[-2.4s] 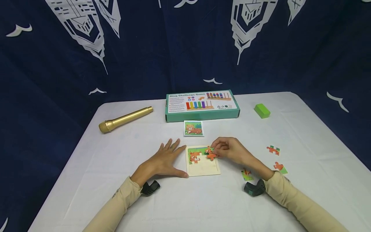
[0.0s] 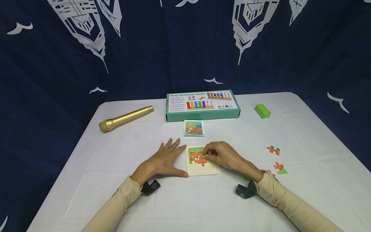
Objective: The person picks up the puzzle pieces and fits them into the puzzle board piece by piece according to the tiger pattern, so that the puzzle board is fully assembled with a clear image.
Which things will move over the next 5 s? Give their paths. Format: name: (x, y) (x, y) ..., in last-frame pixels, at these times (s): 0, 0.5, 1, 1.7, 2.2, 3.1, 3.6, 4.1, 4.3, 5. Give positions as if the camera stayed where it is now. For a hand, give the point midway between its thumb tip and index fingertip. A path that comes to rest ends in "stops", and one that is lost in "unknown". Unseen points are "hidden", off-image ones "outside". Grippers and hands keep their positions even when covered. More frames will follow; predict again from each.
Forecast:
right hand: (208, 157) (207, 157) (207, 157) (205, 161) (205, 161) (218, 151) (247, 140) (271, 142) (276, 146) (277, 150)

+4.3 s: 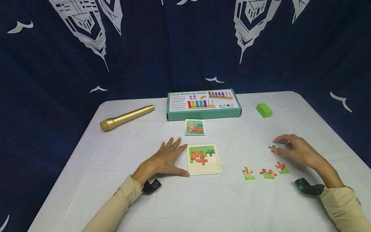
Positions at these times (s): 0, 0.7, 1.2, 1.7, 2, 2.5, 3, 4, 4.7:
orange and teal tiger back puzzle piece: (274, 149) (275, 149) (274, 148) (273, 148) (272, 147) (270, 146) (264, 144) (229, 149) (216, 156)
right hand: (278, 146) (279, 149) (278, 148) (278, 148) (277, 146) (275, 144) (269, 144) (235, 146) (222, 153)

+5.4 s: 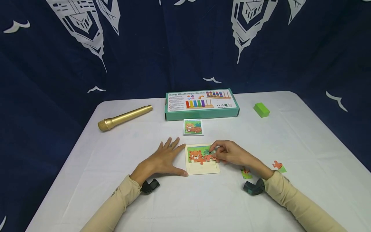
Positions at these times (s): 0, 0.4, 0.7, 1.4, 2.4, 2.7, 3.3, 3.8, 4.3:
right hand: (216, 155) (215, 155) (215, 155) (214, 155) (216, 154) (216, 154) (217, 154) (239, 157) (249, 169)

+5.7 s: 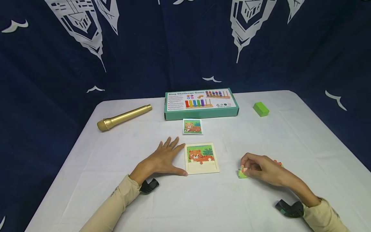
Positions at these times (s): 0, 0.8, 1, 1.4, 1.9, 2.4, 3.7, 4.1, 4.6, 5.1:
green corner puzzle piece with tiger chest: (243, 172) (214, 168) (207, 165) (200, 161) (196, 160) (194, 163) stops
right hand: (247, 171) (220, 165) (215, 161) (206, 159) (200, 157) (198, 160) stops

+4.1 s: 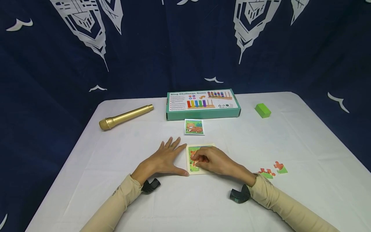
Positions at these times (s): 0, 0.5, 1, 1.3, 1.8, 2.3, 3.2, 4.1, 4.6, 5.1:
orange and green tiger paws edge puzzle piece: (267, 173) (267, 173) (267, 173) (267, 173) (267, 173) (266, 173) (266, 173) (266, 174) (261, 169) (237, 164)
right hand: (199, 162) (199, 163) (200, 163) (211, 160) (248, 161) (269, 171) (272, 174) (272, 173) (269, 168) (247, 163)

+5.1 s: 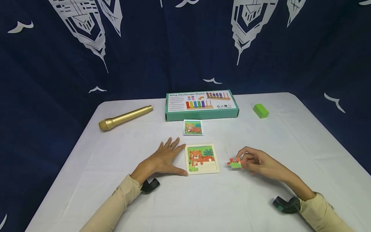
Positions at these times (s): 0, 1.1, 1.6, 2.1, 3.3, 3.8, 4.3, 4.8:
orange and green tiger paws edge puzzle piece: (235, 163) (204, 164) stops
right hand: (245, 162) (213, 164) (210, 165) (210, 165) (211, 165) (209, 167) (209, 167) (212, 166)

